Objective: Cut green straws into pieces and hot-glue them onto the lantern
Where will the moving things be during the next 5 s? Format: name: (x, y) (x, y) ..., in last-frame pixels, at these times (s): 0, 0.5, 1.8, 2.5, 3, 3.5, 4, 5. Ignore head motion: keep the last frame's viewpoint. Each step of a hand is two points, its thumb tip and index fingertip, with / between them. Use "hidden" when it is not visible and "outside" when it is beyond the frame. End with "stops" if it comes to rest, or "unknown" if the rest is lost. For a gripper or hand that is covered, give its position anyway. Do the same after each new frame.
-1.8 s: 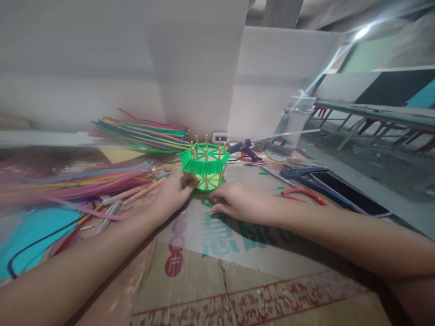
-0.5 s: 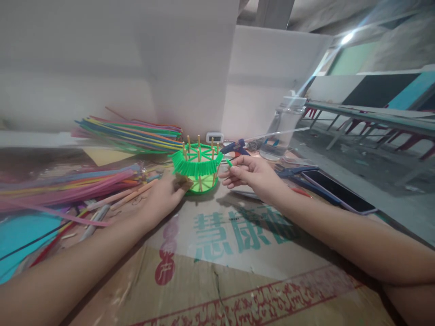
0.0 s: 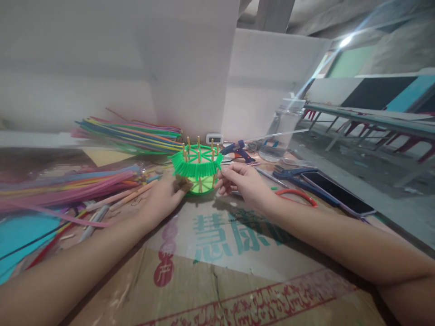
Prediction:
blue hot glue gun: (237, 149) (237, 149) (237, 149) (237, 149) (237, 149) (237, 149) (238, 147) (249, 165)
right hand: (218, 168)/(220, 177) (216, 168)/(217, 178) (218, 182)/(216, 166) (216, 177)/(214, 165) (217, 177)/(217, 165) (253, 158)/(255, 155) (237, 157)/(238, 155) (243, 177)/(247, 180)

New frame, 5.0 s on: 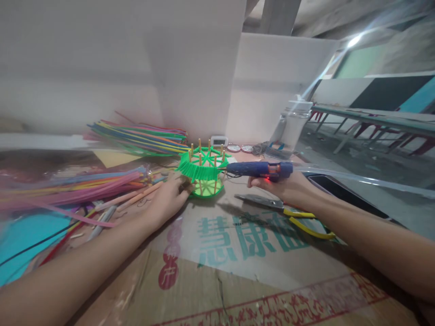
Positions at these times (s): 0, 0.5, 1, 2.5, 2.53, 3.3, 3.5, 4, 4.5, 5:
left hand: (193, 185)/(193, 189) (193, 186)/(192, 189) (193, 186)/(192, 188) (193, 185)/(191, 189) (193, 185)/(192, 189) (192, 187)/(188, 193) (196, 190)/(193, 195) (200, 192)/(202, 193) stops
right hand: (248, 180)/(253, 184) (248, 179)/(252, 179) (246, 178)/(246, 174) (248, 180)/(244, 167) (248, 180)/(245, 167) (246, 179)/(242, 165) (246, 178)/(242, 165) (246, 178)/(241, 162) (247, 179)/(241, 164) (248, 182)/(247, 172)

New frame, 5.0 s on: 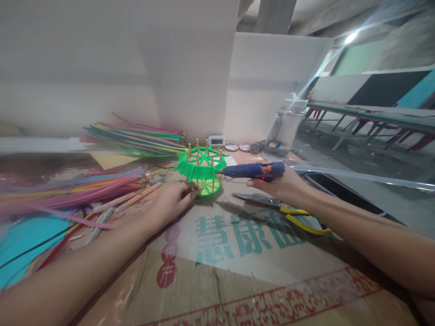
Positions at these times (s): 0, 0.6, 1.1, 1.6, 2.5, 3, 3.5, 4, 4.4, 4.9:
blue hot glue gun: (254, 171) (254, 171) (255, 169) (253, 171) (240, 150) stops
short green straw piece: hidden hidden hidden hidden (257, 176) (257, 173) (229, 166) (224, 168) (221, 169) (220, 169)
right hand: (244, 180)/(243, 170) (245, 181)/(241, 169) (244, 178)/(242, 168) (246, 180)/(245, 174) (243, 158)/(244, 156) (262, 176)/(261, 179) (229, 167)/(232, 171) (217, 171)/(221, 179) stops

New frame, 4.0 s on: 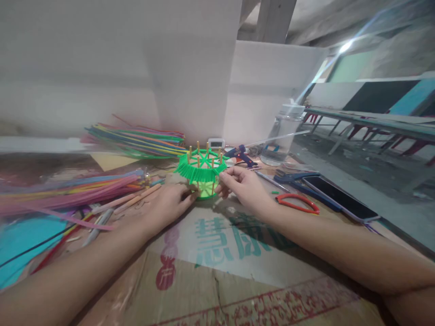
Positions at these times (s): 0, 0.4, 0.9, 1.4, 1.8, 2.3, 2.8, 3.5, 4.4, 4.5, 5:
left hand: (196, 194)/(197, 196) (195, 194)/(198, 196) (196, 193)/(198, 195) (196, 193)/(198, 195) (197, 193)/(198, 195) (197, 193)/(199, 194) (197, 193)/(198, 195) (198, 193)/(199, 195) (195, 193)/(197, 195) (189, 189)/(190, 195) (163, 184)/(168, 184)
right hand: (217, 173)/(221, 181) (215, 174)/(220, 183) (215, 173)/(219, 183) (216, 178)/(222, 191) (213, 177)/(219, 187) (226, 173)/(231, 179) (223, 180)/(220, 175) (223, 181)/(221, 180) (225, 181)/(226, 179) (232, 176)/(235, 177) (240, 169)/(243, 171)

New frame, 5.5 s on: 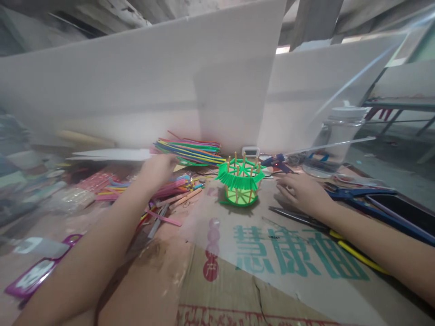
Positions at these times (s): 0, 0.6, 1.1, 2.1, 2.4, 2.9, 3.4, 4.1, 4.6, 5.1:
long green straw: hidden hidden hidden (204, 67) (358, 204) (391, 221) (360, 211) (321, 233) (336, 242) (333, 241)
left hand: (176, 165)/(180, 165) (185, 168)/(191, 163) (185, 170)/(189, 163) (173, 132)/(171, 125) (266, 216)/(259, 230) (259, 231)/(257, 239) (266, 250)/(266, 234) (266, 262)/(267, 257) (250, 272)/(269, 255) (255, 229)/(255, 222)
right hand: (279, 186)/(279, 188) (278, 189)/(278, 190) (277, 191)/(277, 193) (289, 178)/(289, 183) (303, 198)/(280, 207) (293, 264)/(298, 270) (293, 211)/(284, 212) (274, 226)/(267, 223) (272, 229)/(266, 230) (271, 227)/(268, 228)

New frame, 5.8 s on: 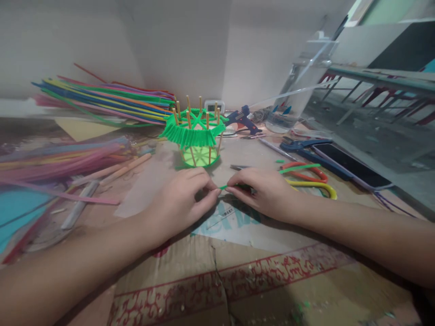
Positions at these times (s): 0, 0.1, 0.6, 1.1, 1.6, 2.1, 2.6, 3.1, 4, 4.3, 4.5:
long green straw: (273, 173) (268, 173) (274, 178) (281, 183) (278, 182) (276, 186) (282, 178) (293, 204) (282, 186) stops
left hand: (218, 191)/(213, 197) (220, 191)/(214, 197) (221, 215)/(213, 197) (209, 185)/(214, 183) (218, 203)/(217, 186) (218, 203)/(219, 188) (217, 202)/(219, 191) (217, 202)/(218, 191) (220, 209)/(216, 195) stops
right hand: (227, 190)/(229, 189) (228, 189)/(230, 188) (228, 191)/(229, 188) (225, 192)/(226, 192) (232, 183)/(222, 185) (233, 194)/(229, 199) (240, 187)/(240, 189) (248, 229)/(255, 239) (230, 193)/(224, 198) stops

